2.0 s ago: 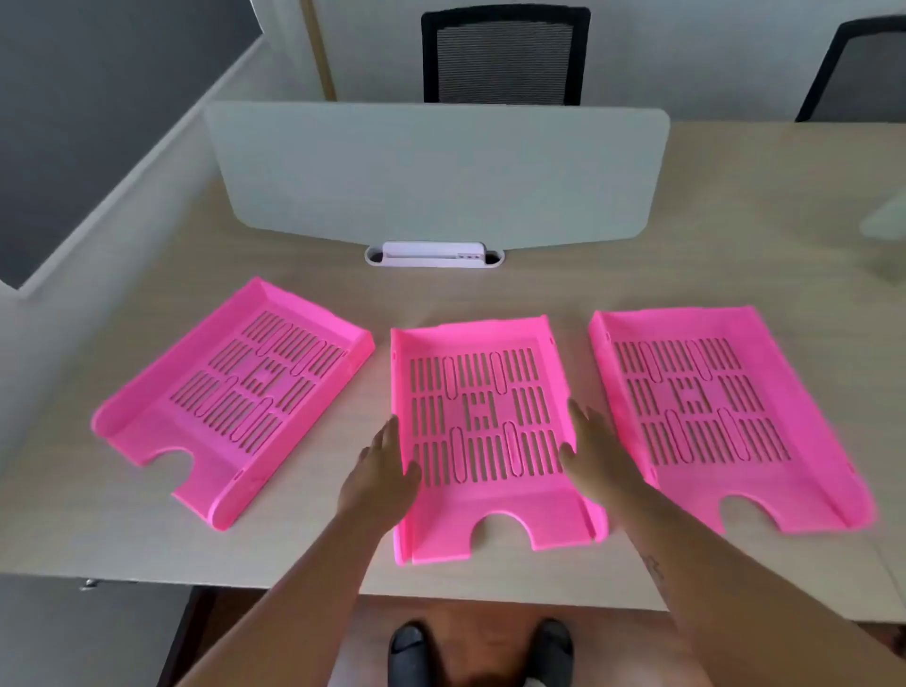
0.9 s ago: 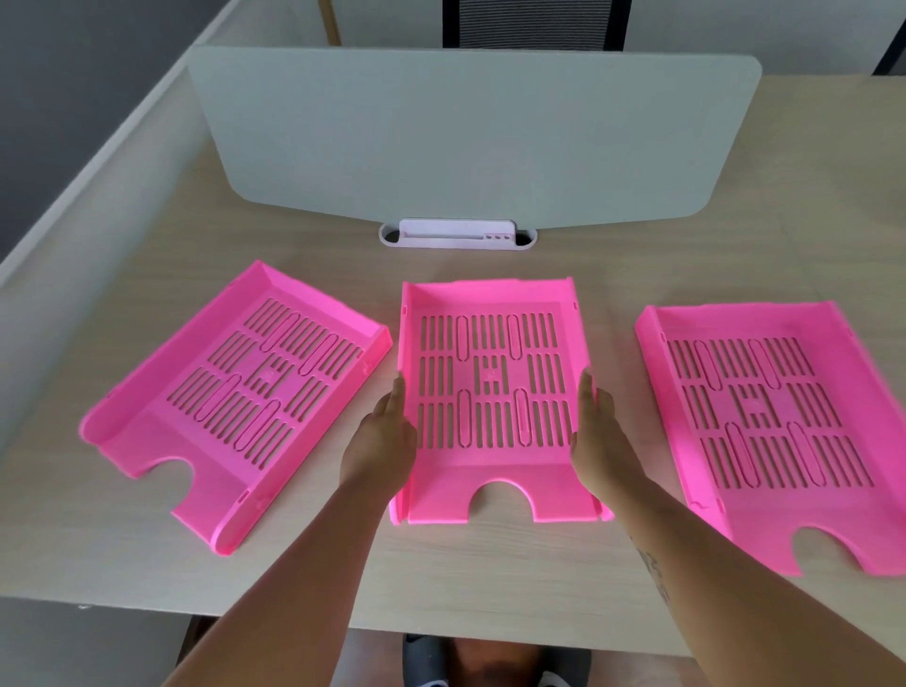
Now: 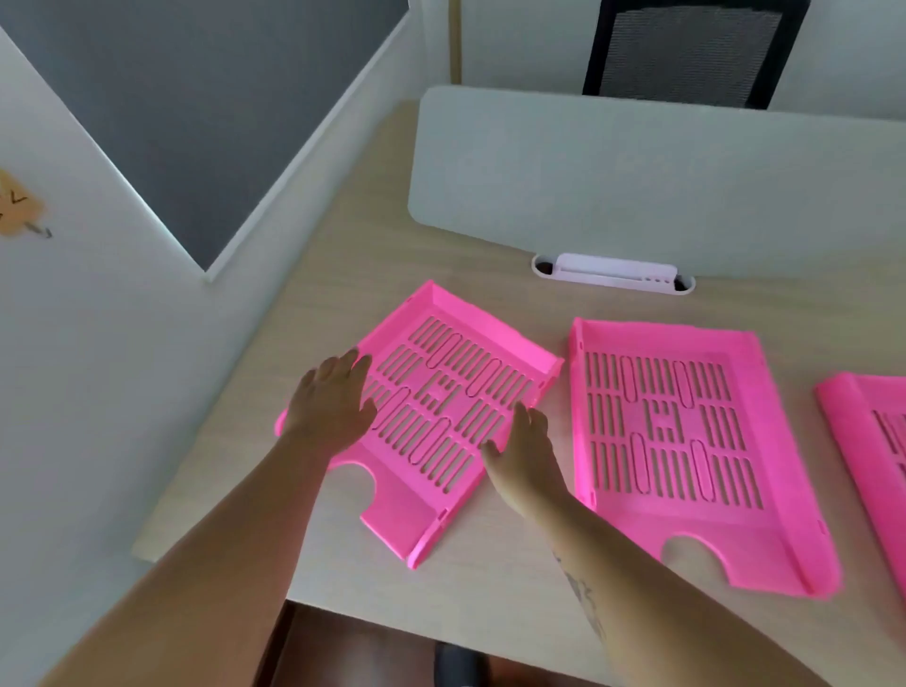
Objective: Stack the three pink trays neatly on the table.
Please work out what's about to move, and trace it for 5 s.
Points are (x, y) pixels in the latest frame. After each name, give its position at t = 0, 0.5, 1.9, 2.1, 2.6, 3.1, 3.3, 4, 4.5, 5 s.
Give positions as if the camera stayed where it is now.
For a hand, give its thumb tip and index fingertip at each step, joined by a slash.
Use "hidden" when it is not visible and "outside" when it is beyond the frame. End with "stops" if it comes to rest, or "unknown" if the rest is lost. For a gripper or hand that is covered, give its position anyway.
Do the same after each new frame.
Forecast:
pink plastic letter tray: (423, 408) (426, 413) (716, 428) (696, 427) (689, 424) (692, 424) (699, 423) (690, 428) (678, 415) (682, 418)
left hand: (368, 396)/(364, 353) (329, 394)/(351, 362) (620, 412)/(618, 400) (600, 411)/(603, 399) (601, 408)/(598, 391) (590, 468)/(608, 476) (599, 470)/(620, 481) (602, 526)/(617, 511) (587, 490)/(587, 466) outside/(861, 352)
right hand: (486, 441)/(516, 400) (499, 443)/(524, 396) (846, 436)/(832, 379) (813, 430)/(802, 374) (803, 426)/(799, 372) (817, 461)/(792, 433) (827, 452)/(807, 426) (814, 519)/(800, 491) (794, 506)/(779, 485) outside

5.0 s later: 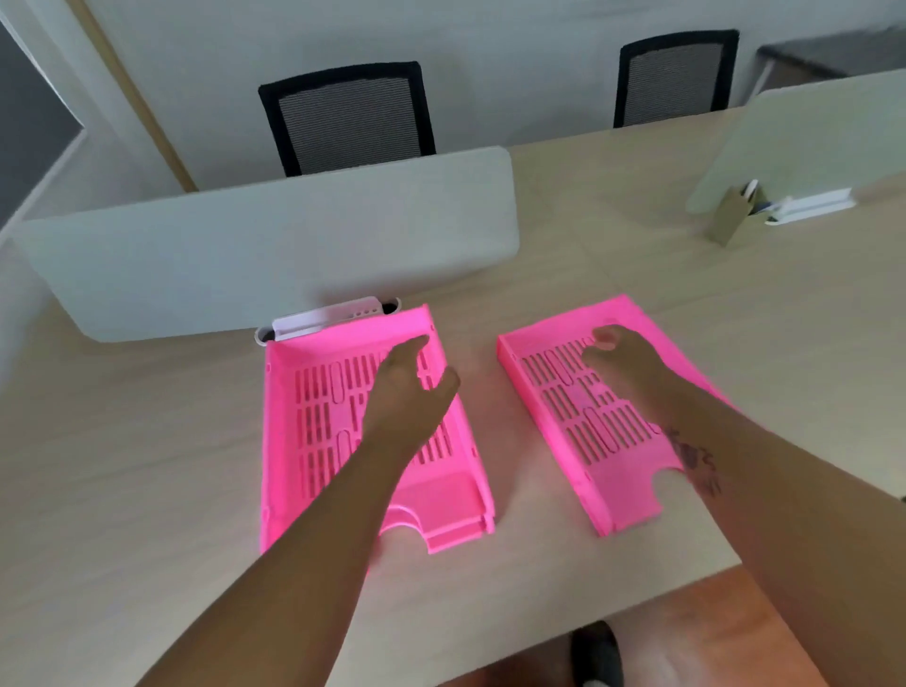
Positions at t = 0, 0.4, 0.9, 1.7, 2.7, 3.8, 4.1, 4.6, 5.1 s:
pink plastic letter tray: (602, 404) (626, 403) (621, 373) (371, 332) (352, 406) (359, 405) (357, 402) (352, 407) (357, 397)
left hand: (452, 368)/(425, 335) (570, 402)/(541, 384) (567, 403)/(568, 406) (247, 381)/(261, 369) (247, 473)/(267, 469) (256, 490)/(277, 494) (258, 479)/(275, 484) (248, 492)/(274, 500) (258, 475)/(276, 478)
right hand: (592, 352)/(594, 331) (712, 371)/(704, 355) (728, 367)/(709, 363) (495, 322)/(481, 311) (450, 415)/(449, 393) (461, 432)/(458, 420) (464, 439)/(456, 428) (461, 438)/(454, 426) (462, 431)/(458, 421)

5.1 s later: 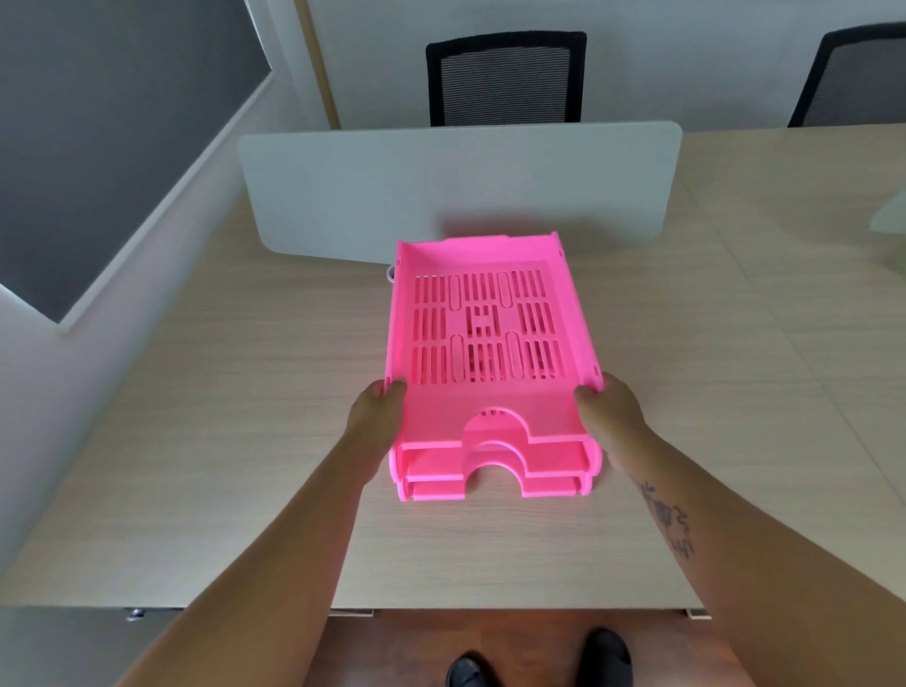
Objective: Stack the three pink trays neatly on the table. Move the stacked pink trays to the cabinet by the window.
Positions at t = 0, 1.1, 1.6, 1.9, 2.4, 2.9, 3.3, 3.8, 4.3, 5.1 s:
pink plastic letter tray: (488, 398) (490, 396) (490, 393) (483, 386) (399, 344) outside hidden hidden hidden hidden
pink plastic letter tray: (487, 374) (489, 373) (488, 369) (481, 361) (388, 310) hidden hidden hidden hidden hidden
pink plastic letter tray: (487, 339) (486, 343) (485, 342) (476, 332) (376, 273) hidden hidden hidden hidden hidden
left hand: (399, 380)/(411, 388) (410, 427)/(409, 423) (411, 426)/(418, 425) (397, 416)/(409, 417) (279, 417)/(303, 413) unknown
right hand: (584, 391)/(578, 383) (567, 406)/(564, 413) (565, 417)/(555, 419) (561, 397)/(550, 400) (513, 335)/(492, 329) unknown

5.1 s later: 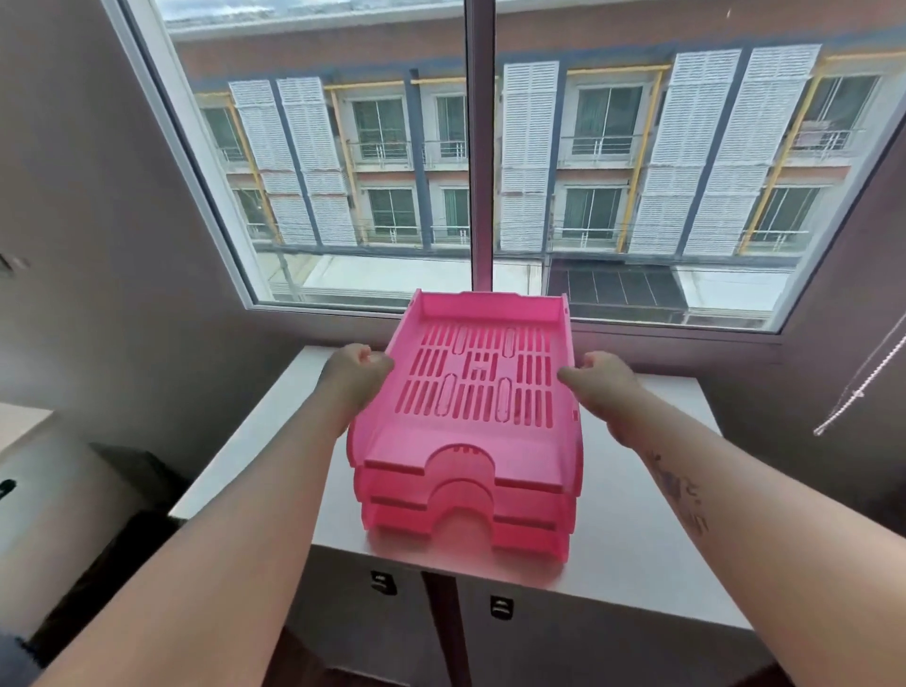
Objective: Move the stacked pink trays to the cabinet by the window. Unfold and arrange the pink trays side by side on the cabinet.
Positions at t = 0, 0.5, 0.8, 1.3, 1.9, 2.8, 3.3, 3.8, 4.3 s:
pink plastic letter tray: (474, 418) (474, 418) (474, 418) (474, 418) (474, 418) (525, 367) (687, 423) (662, 464) (661, 462)
pink plastic letter tray: (476, 382) (398, 317) (296, 337) (307, 417) stops
left hand: (389, 361)/(380, 356) (302, 304)/(308, 307) (195, 321)/(205, 320) (217, 419)/(233, 418) (308, 307)/(308, 300) (431, 350)/(432, 349) (580, 408)/(576, 407) (570, 435)/(555, 414) (525, 491)/(516, 459)
right hand: (561, 373)/(563, 374) (476, 325)/(472, 330) (365, 346)/(379, 338) (347, 435)/(377, 417) (408, 317)/(424, 310) (632, 366)/(622, 362) (830, 432)/(809, 410) (783, 486)/(775, 467) (632, 502)/(639, 466)

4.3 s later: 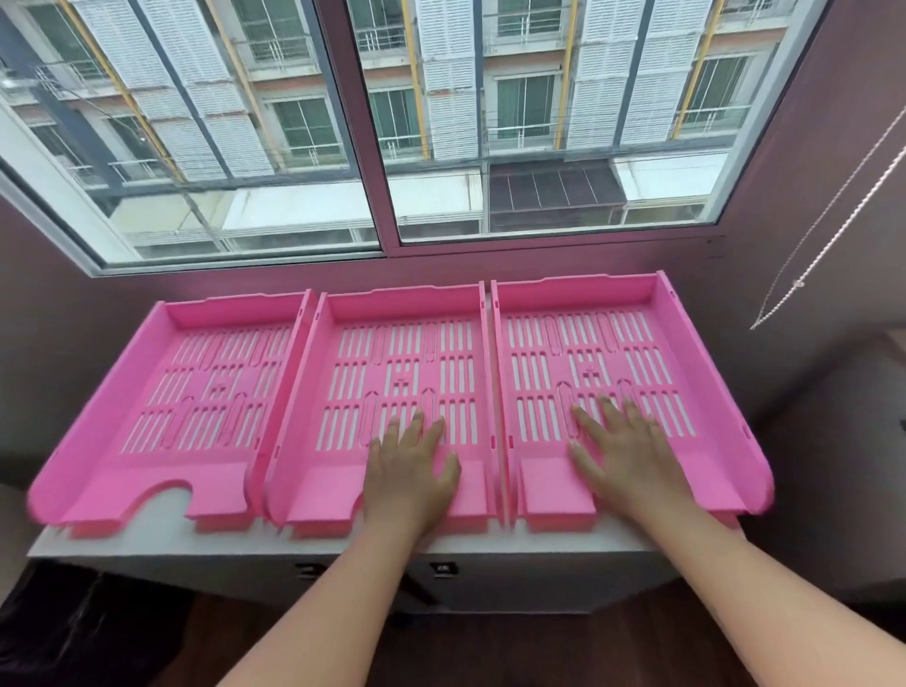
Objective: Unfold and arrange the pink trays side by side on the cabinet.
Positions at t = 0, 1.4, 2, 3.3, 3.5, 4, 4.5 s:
pink plastic letter tray: (396, 397) (403, 367) stops
pink plastic letter tray: (599, 388) (587, 357) stops
pink plastic letter tray: (198, 401) (198, 401) (202, 399) (209, 374) stops
left hand: (455, 449)/(443, 412) (418, 379)/(398, 345) (251, 426)/(253, 396) (267, 439)/(276, 407) (271, 440)/(278, 406) (272, 412)/(286, 385) (294, 433)/(275, 405)
right hand: (570, 441)/(576, 397) (533, 355)/(545, 315) (363, 410)/(380, 373) (335, 460)/(362, 409) (328, 460)/(359, 406) (318, 479)/(356, 409) (421, 426)/(471, 373)

